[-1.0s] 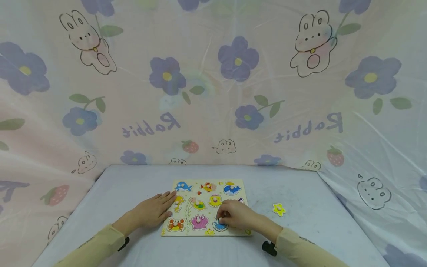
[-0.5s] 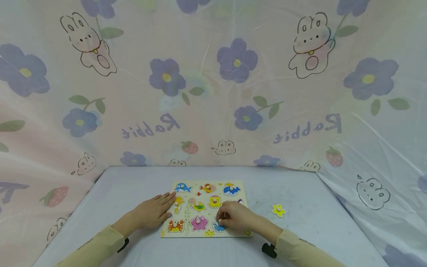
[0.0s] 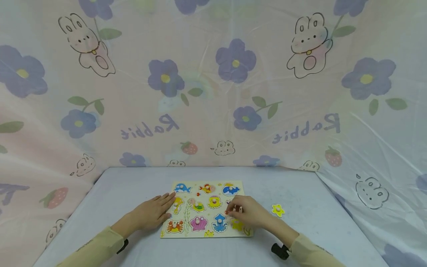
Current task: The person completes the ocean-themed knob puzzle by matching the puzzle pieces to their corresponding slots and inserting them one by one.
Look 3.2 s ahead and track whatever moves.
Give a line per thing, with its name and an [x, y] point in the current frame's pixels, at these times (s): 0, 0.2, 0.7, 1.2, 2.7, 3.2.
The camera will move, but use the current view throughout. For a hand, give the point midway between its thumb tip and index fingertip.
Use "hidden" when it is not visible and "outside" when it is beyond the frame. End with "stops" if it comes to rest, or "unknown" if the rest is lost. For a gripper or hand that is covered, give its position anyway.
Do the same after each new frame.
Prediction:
yellow starfish puzzle piece: [278, 211] [278, 211] [278, 211] [277, 211] [257, 210] [243, 219]
right hand: [230, 215] [242, 209] [271, 202] [280, 211] [260, 211] [244, 219]

